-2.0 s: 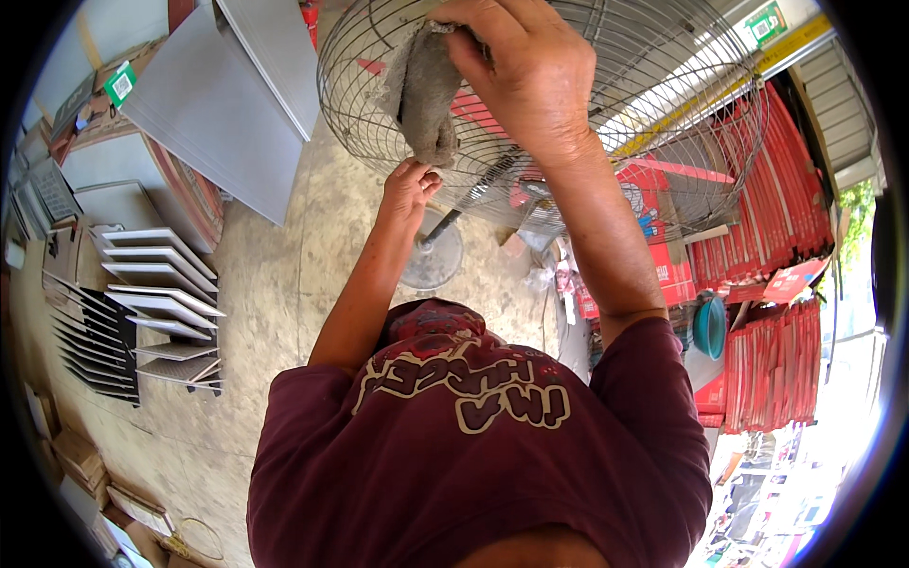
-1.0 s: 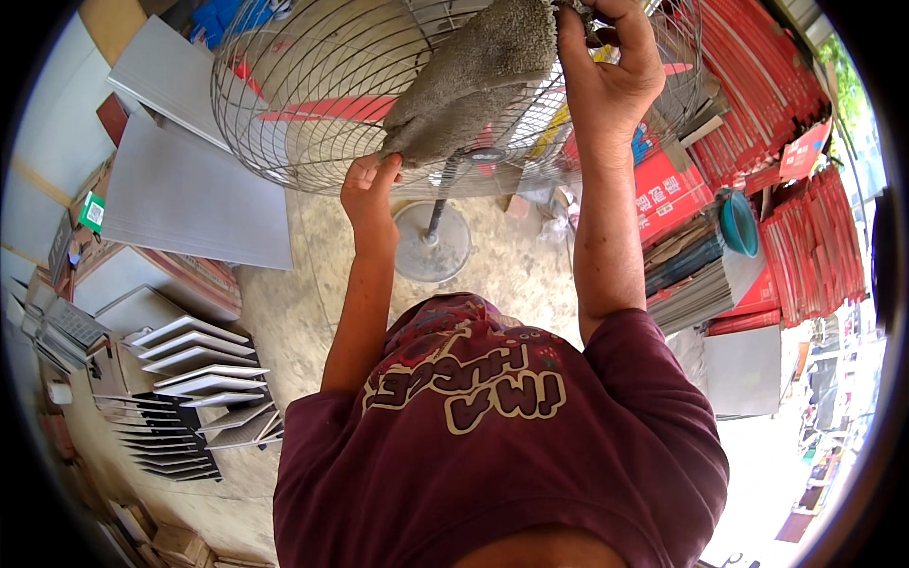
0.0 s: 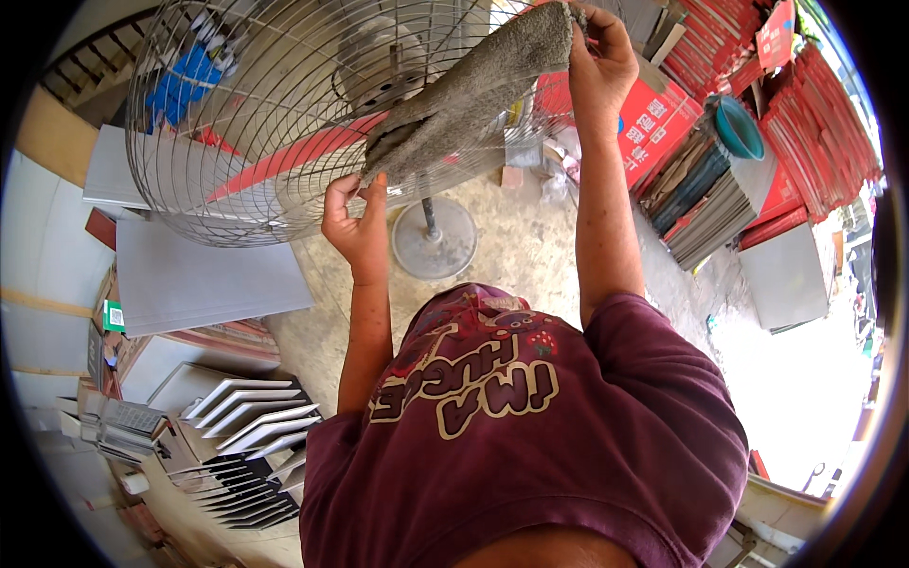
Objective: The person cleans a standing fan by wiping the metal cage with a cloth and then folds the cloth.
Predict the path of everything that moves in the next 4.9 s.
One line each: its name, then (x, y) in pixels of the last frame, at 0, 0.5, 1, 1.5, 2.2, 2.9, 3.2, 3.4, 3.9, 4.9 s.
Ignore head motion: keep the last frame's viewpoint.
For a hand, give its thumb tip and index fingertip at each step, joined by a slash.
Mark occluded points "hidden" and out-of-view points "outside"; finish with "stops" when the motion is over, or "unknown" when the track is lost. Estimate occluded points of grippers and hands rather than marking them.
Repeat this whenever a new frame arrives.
gray cleaning cloth: (472, 94) (505, 106) (523, 121) (528, 130) (523, 148) (549, 137) (549, 133) (551, 125) (549, 88) (384, 153)
left hand: (383, 177)/(363, 178) (423, 168)/(404, 164) (471, 145)/(466, 131) (500, 133)/(502, 119) (546, 113)/(556, 101) (626, 85)/(638, 81) (630, 74)/(633, 72) (634, 59)/(633, 57) (597, 29)/(601, 26) (300, 168)/(289, 159)
right hand: (567, 22)/(579, 10) (594, 55)/(600, 48) (591, 92)/(595, 89) (570, 120)/(572, 120) (508, 170)/(508, 167) (505, 156)/(501, 152) (506, 154)/(500, 148) (511, 146)/(504, 142) (520, 138)/(512, 133) (485, 140)/(471, 136)

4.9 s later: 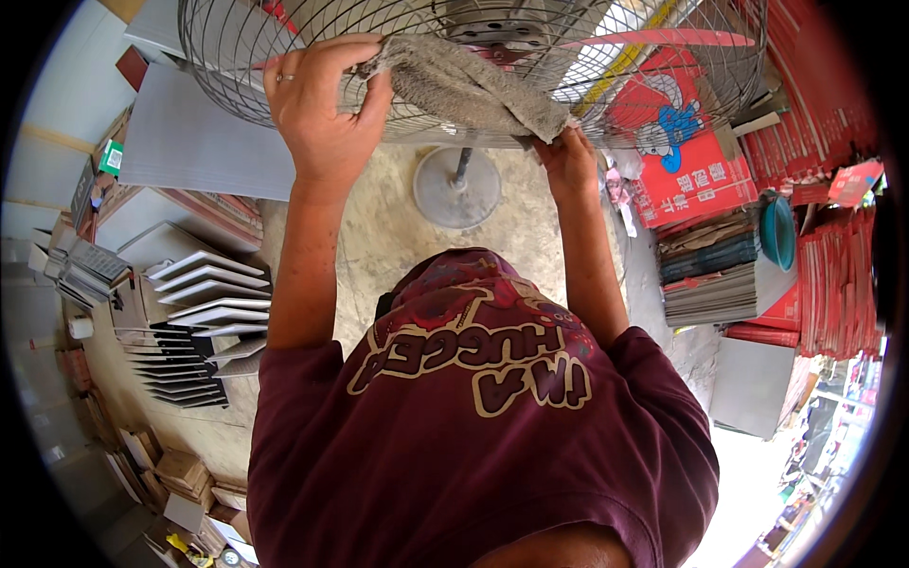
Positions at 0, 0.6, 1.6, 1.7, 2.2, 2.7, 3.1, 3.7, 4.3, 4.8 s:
gray cleaning cloth: (469, 88) (470, 158) (458, 183) (451, 186) (450, 192) (486, 164) (457, 146) (473, 147) (458, 152) (428, 198)
left hand: (379, 64)/(375, 49) (436, 175)/(424, 148) (448, 161)/(446, 162) (453, 165)/(450, 167) (461, 164)/(457, 164) (458, 178)/(456, 160) (442, 186)/(442, 172) (445, 190)/(447, 175) (437, 193)/(432, 174) (420, 192)/(415, 183)
right hand: (567, 123)/(555, 112) (500, 144)/(494, 139) (472, 181)/(472, 154) (466, 184)/(466, 158) (465, 185)/(472, 165) (517, 135)/(525, 134) (484, 119)/(491, 119) (493, 115)/(501, 114) (476, 134)/(484, 132) (439, 179)/(447, 169)

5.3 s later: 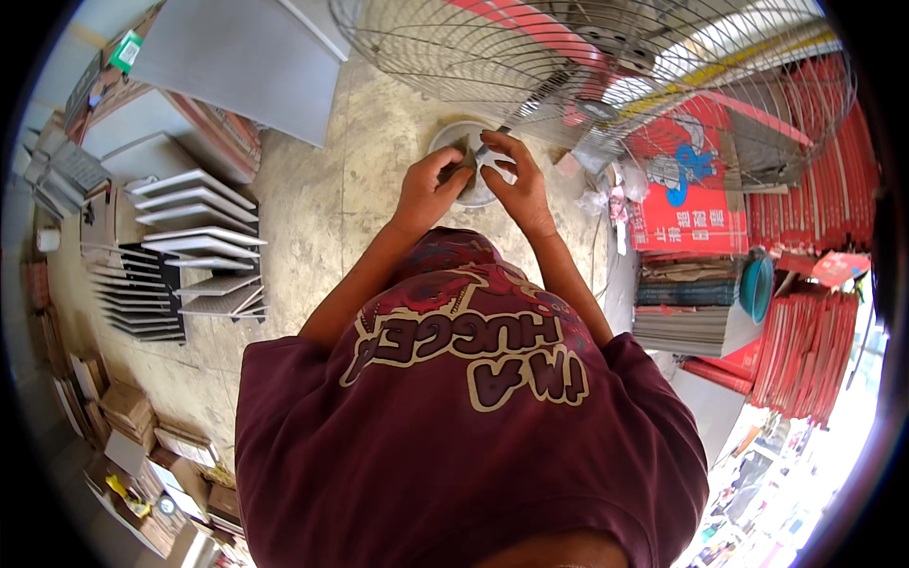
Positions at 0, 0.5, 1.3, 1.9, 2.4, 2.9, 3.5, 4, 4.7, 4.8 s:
gray cleaning cloth: (463, 162) (426, 187) (388, 200) (354, 234) (285, 270) (264, 302) (231, 282) (223, 261) (168, 270) (161, 274)
left hand: (469, 174)/(463, 165) (428, 196)/(428, 186) (378, 242)/(369, 233) (306, 289)/(300, 280) (269, 324)/(263, 318) (256, 347)/(255, 342) (235, 341)/(234, 337) (224, 320)/(222, 317) (174, 323)/(174, 321) (168, 325)/(169, 322)
right hand: (486, 170)/(490, 137) (438, 192)/(427, 161) (406, 164)/(403, 152) (373, 158)/(371, 148) (292, 207)/(290, 196) (251, 243)/(248, 234) (218, 228)/(215, 220) (213, 200)/(211, 194) (160, 216)/(158, 210) (153, 220)/(150, 214)

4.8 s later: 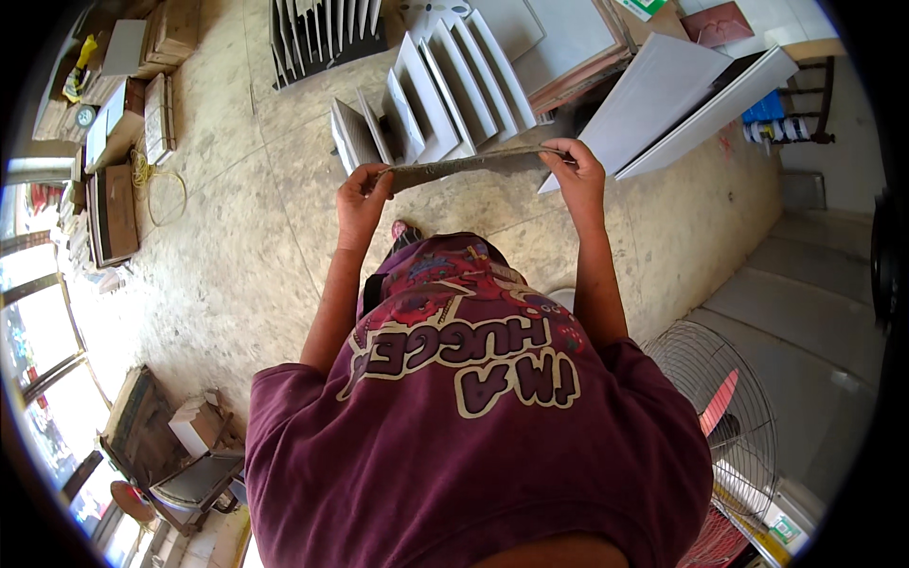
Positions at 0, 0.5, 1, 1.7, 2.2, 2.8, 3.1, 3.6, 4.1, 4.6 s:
gray cleaning cloth: (469, 166) (458, 137) (465, 25) (494, 101) (495, 148) (396, 49) (371, 66) (403, 170) (414, 112) (463, 33)
left hand: (388, 174)/(388, 170) (384, 129)/(385, 126) (390, 28)/(388, 26) (452, 152)/(449, 154) (430, 159)/(431, 159) (328, 69)/(327, 68) (314, 106)/(312, 107) (356, 205)/(358, 205) (345, 121)/(348, 122) (410, 76)/(411, 75)
right hand: (545, 154)/(548, 145) (537, 105)/(539, 99) outside (558, 131)/(559, 126) (564, 124)/(564, 119) (459, 24)/(459, 19) (421, 68)/(422, 63) (451, 166)/(450, 163) (469, 80)/(469, 75) (524, 40)/(525, 35)

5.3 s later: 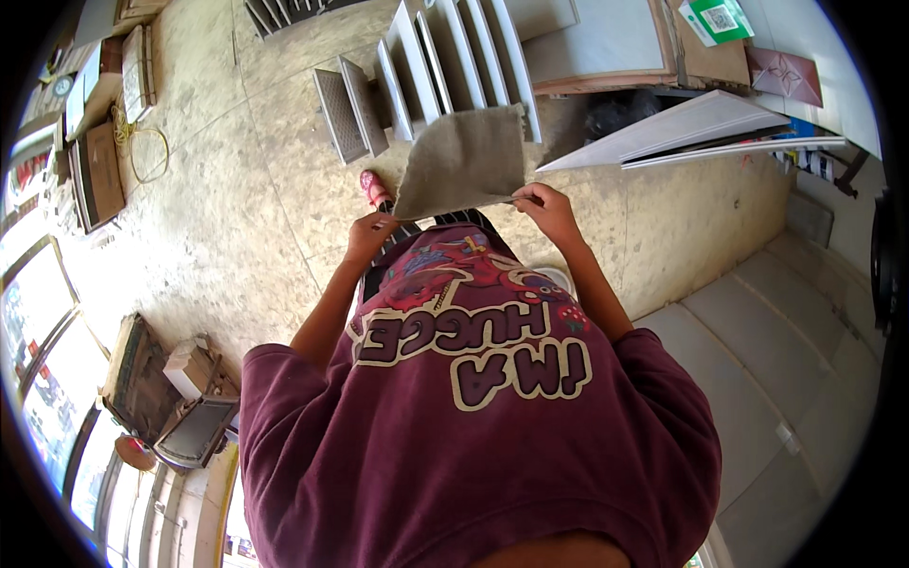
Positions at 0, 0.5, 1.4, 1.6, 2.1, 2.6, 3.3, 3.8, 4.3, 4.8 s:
gray cleaning cloth: (462, 162) (388, 136) (369, 177) (376, 209) (398, 77) (475, 71) (438, 173) (376, 111) (340, 93) (377, 208)
left hand: (393, 222)/(393, 221) (303, 154)/(308, 152) (328, 207)/(331, 207) (321, 216)/(324, 215) (303, 117)/(308, 113) (416, 127)/(417, 125) (361, 205)/(364, 207) (282, 115)/(289, 112) (282, 141)/(285, 139) (323, 219)/(326, 220)
right hand: (518, 201)/(519, 195) (444, 105)/(444, 97) (411, 177)/(411, 172) (422, 184)/(422, 177) (469, 64)/(471, 54) (545, 109)/(547, 103) (514, 195)/(512, 191) (446, 83)/(446, 76) (388, 101)/(388, 98) (429, 195)/(429, 189)

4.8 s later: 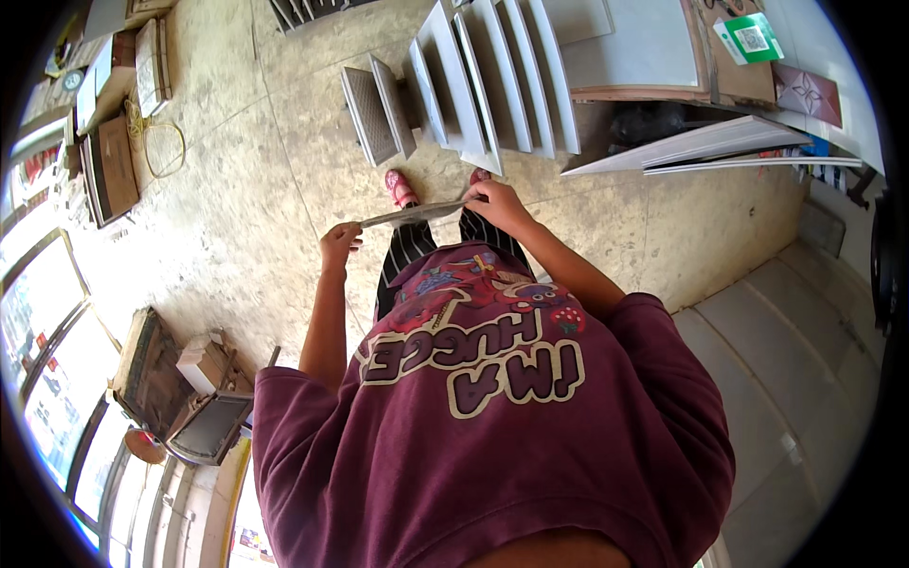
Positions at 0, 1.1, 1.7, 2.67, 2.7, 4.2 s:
gray cleaning cloth: (413, 214) (519, 94) (467, 197) (378, 99) (385, 107) (515, 108)
left hand: (356, 223)/(358, 224) (463, 154)/(463, 155) (385, 239)/(386, 239) (324, 157)/(327, 155) (332, 164)/(334, 162) (457, 166)/(456, 165)
right hand: (468, 203)/(468, 197) (582, 144)/(583, 139) (510, 219)/(508, 214) (428, 120)/(429, 117) (430, 128)/(431, 125) (573, 163)/(574, 157)

